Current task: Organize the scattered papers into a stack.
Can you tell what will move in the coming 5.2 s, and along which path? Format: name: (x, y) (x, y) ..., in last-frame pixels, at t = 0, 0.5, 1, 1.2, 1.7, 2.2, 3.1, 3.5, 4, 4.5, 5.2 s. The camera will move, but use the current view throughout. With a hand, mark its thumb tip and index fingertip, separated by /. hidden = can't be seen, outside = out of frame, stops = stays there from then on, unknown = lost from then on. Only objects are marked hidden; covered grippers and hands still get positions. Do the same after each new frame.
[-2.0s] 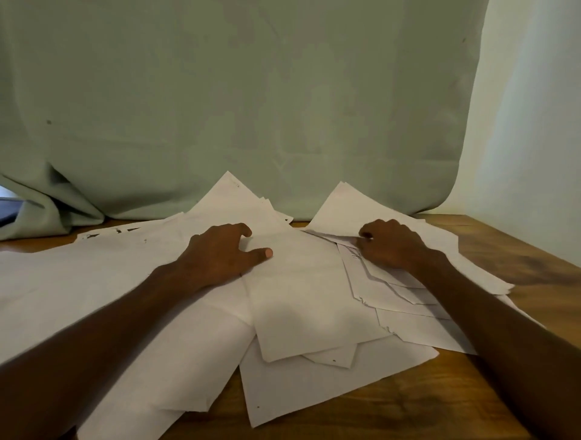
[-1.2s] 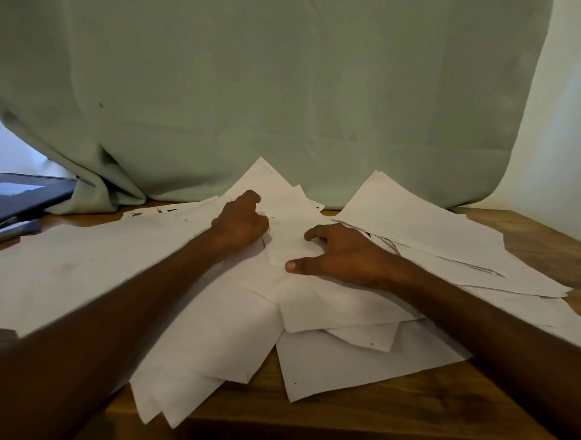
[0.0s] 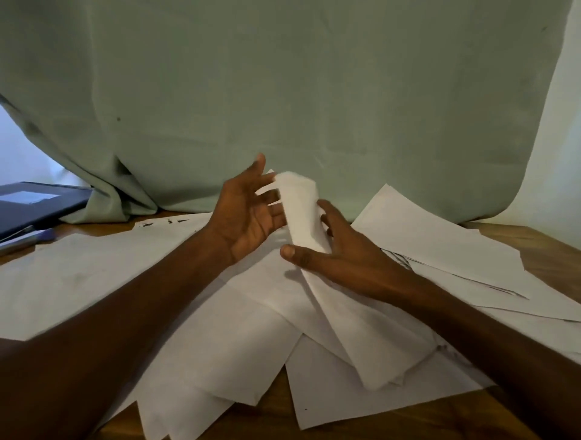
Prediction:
black-banded aroma stone sheet: (343, 295) (388, 216) (378, 189) (366, 184) (402, 174) (433, 188) (456, 242) stops
grey-banded contact lens sheet: (295, 295) (295, 295) (295, 295) (295, 295) (295, 295) (295, 295) (306, 295) (292, 290) (294, 166) (326, 176) (308, 167)
left hand: (267, 162)/(290, 180) (242, 145)/(262, 146) (296, 193)/(304, 199) (284, 180)/(284, 185) (298, 205)/(291, 201) (304, 236)/(269, 224) (253, 210)/(240, 228) (234, 189)/(219, 224) (214, 150)/(240, 180) (269, 181)/(278, 182) (254, 174)/(253, 175)
right hand: (279, 249)/(311, 198) (386, 176)/(379, 160) (420, 151)/(399, 143) (419, 149)/(386, 146) (447, 153)/(441, 141) (432, 209)/(413, 179) (260, 292)/(272, 252) (240, 282)/(261, 244) (303, 163)/(292, 159) (366, 144)/(336, 138) (353, 157)/(343, 152)

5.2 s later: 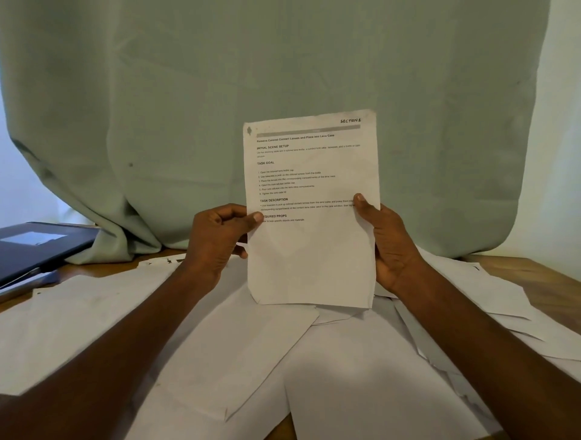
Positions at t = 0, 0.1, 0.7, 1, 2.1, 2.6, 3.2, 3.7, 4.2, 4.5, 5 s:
black-banded aroma stone sheet: (463, 283) (463, 283) (463, 283) (437, 283) (384, 198) (382, 196) (370, 204) (376, 204) (396, 197) (387, 203) (364, 197)
grey-banded contact lens sheet: (311, 211) (313, 210) (218, 203) (224, 227) (276, 235) (277, 231) (286, 240) (289, 231) (301, 217) (325, 221) (298, 219)
left hand: (259, 215)/(258, 216) (259, 214)/(258, 215) (194, 208)/(194, 206) (198, 232)/(192, 226) (237, 230)/(236, 225) (237, 232)/(236, 225) (242, 235)/(240, 229) (244, 225)/(241, 217) (264, 220)/(272, 200) (269, 223)/(276, 204) (259, 215)/(254, 204)
right hand: (353, 199)/(343, 193) (354, 199)/(344, 194) (369, 218)/(359, 216) (334, 261)/(346, 251) (430, 172)/(410, 168) (450, 171)/(419, 168) (427, 169)/(414, 172) (445, 170)/(426, 180) (478, 154)/(459, 158) (425, 153)/(406, 156) (364, 199)/(365, 185)

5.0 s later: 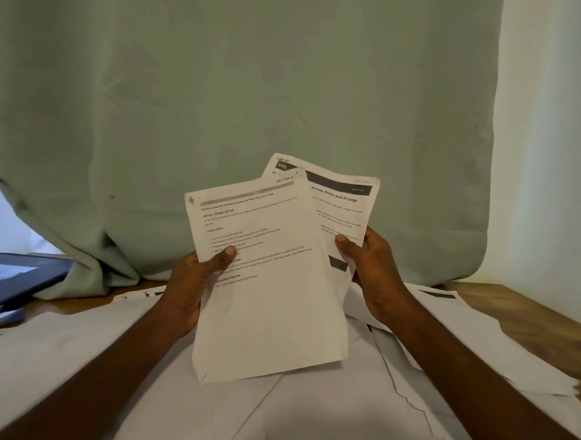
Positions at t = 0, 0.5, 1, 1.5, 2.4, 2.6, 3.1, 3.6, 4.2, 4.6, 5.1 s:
black-banded aroma stone sheet: (334, 240) (338, 285) (328, 248) (319, 253) (291, 241) (305, 249) (314, 241) (315, 244) (331, 238) (336, 222) (342, 232)
grey-banded contact lens sheet: (265, 270) (267, 290) (267, 281) (261, 286) (241, 260) (255, 264) (259, 265) (260, 265) (274, 259) (283, 267) (286, 272)
grey-banded Section 8 sheet: (463, 336) (463, 336) (463, 336) (463, 336) (400, 294) (402, 293) (397, 243) (386, 245) (375, 238) (373, 250) (380, 259)
left hand: (238, 251)/(234, 238) (240, 263)/(245, 253) (236, 261)/(236, 249) (241, 271)/(243, 253) (228, 259)/(222, 246) (239, 261)/(237, 248) (249, 254)/(238, 246) (241, 258)/(238, 243) (250, 252)/(259, 231) (260, 256)/(266, 236) (263, 261)/(264, 241)
right hand: (340, 234)/(341, 221) (321, 253)/(321, 240) (319, 259)/(314, 251) (310, 273)/(309, 261) (362, 326)/(367, 302) (363, 318)/(364, 311) (415, 223)/(415, 222) (426, 222)/(426, 221) (423, 215)/(418, 209) (413, 224)/(404, 220) (391, 235)/(388, 225)

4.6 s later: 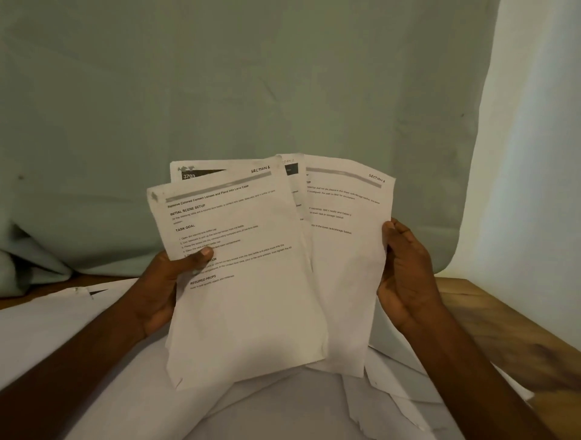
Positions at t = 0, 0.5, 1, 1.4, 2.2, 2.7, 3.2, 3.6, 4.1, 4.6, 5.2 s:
black-banded aroma stone sheet: (302, 218) (308, 229) (317, 229) (318, 185) (198, 201) (179, 163) (175, 154) (216, 169) (243, 197) (256, 221) (304, 225)
grey-banded contact lens sheet: (238, 268) (242, 273) (253, 269) (269, 276) (207, 273) (209, 249) (211, 245) (240, 262) (254, 277) (251, 297) (245, 282)
grey-banded Section 8 sheet: (338, 259) (343, 271) (347, 281) (351, 277) (266, 263) (278, 223) (286, 210) (313, 231) (315, 231) (331, 272) (330, 275)
grey-banded Section 4 sheet: (390, 343) (390, 343) hidden hidden (364, 306) (356, 255) (356, 245) (356, 263) (338, 298) (353, 342) (352, 311)
left hand: (211, 256)/(220, 231) (214, 261)/(218, 236) (220, 258)/(225, 235) (234, 265)/(243, 245) (183, 268)/(175, 253) (183, 245)/(175, 227) (186, 245)/(181, 218) (210, 256)/(216, 232) (225, 269)/(236, 253) (244, 288)/(242, 263) (223, 274)/(224, 249)
right hand: (386, 225)/(377, 219) (362, 236)/(359, 224) (331, 254)/(338, 233) (334, 252)/(332, 234) (320, 329)/(333, 310) (385, 230)/(376, 227) (401, 222)/(394, 221) (378, 240)/(362, 237) (341, 245)/(319, 237) (338, 250)/(317, 251) (337, 253)/(332, 250)

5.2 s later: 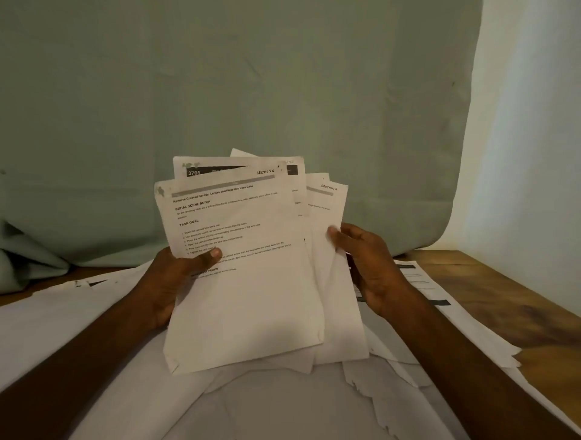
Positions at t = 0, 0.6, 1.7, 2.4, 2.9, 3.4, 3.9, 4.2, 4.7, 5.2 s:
black-banded aroma stone sheet: (296, 204) (298, 223) (305, 217) (301, 219) (297, 219) (297, 220) (296, 219) (323, 231) (304, 231) (301, 229)
grey-banded contact lens sheet: (241, 263) (234, 251) (247, 260) (242, 261) (238, 259) (238, 257) (239, 260) (258, 283) (246, 275) (242, 273)
grey-banded Section 8 sheet: (322, 249) (324, 241) (329, 244) (325, 245) (322, 245) (320, 247) (319, 248) (338, 240) (255, 184) (253, 184)
grey-banded Section 4 sheet: (345, 281) (350, 259) (351, 266) (348, 267) (343, 266) (343, 265) (341, 265) (346, 218) hidden hidden
black-banded Quick Wash sheet: (436, 308) (436, 308) (436, 308) (436, 308) (436, 308) (436, 308) (436, 308) (436, 308) (408, 305) (390, 309)
left hand: (219, 257)/(219, 233) (209, 249)/(209, 228) (221, 255)/(221, 234) (218, 252)/(215, 234) (217, 252)/(210, 233) (216, 251)/(211, 234) (218, 255)/(213, 236) (233, 273)/(238, 248) (225, 268)/(224, 244) (224, 267)/(224, 245)
right hand: (330, 230)/(325, 227) (335, 227)/(343, 218) (337, 227)/(343, 216) (331, 226)/(339, 218) (330, 233)/(336, 221) (331, 234)/(337, 222) (328, 235)/(335, 222) (325, 231)/(313, 233) (330, 293)/(359, 291) (375, 287)/(406, 274)

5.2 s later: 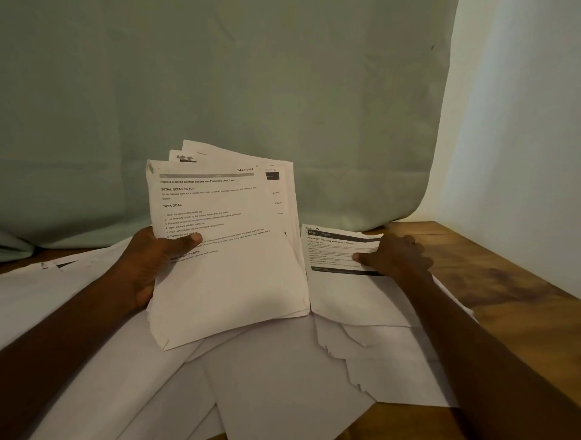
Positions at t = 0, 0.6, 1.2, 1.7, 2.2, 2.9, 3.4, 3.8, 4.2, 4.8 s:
black-banded aroma stone sheet: (280, 201) (266, 168) (272, 173) (270, 171) (266, 169) (294, 192) (258, 204) (259, 199) (265, 174) (288, 163)
grey-banded contact lens sheet: (221, 247) (205, 227) (207, 226) (208, 226) (202, 217) (229, 231) (203, 237) (208, 236) (207, 224) (222, 215)
grey-banded Section 8 sheet: (227, 154) (197, 112) (198, 111) (189, 104) (168, 105) (222, 128) (197, 147) (199, 146) (184, 118) (200, 103)
black-banded Quick Wash sheet: (368, 277) (340, 233) (356, 222) (343, 196) (330, 212) (325, 223) (285, 224) (288, 221) (298, 190) (316, 193)
black-banded printed sheet: hidden hidden (351, 312) (351, 312) (351, 312) (351, 312) (343, 283) (350, 283) (353, 217) (339, 203)
left hand: (200, 241)/(200, 220) (185, 220)/(177, 192) (187, 222)/(179, 193) (183, 219)/(176, 191) (179, 216)/(170, 187) (206, 231)/(207, 204) (185, 234)/(178, 214) (184, 236)/(181, 217) (184, 222)/(177, 196) (197, 215)/(197, 185)
right hand: (354, 257)/(384, 243) (370, 182)/(367, 180) (394, 178)/(401, 177) (398, 151)/(403, 141) (361, 165)/(360, 158) (328, 167)/(299, 177) (340, 255)/(355, 249) (347, 258)/(367, 247) (383, 180)/(386, 179) (332, 174)/(329, 163)

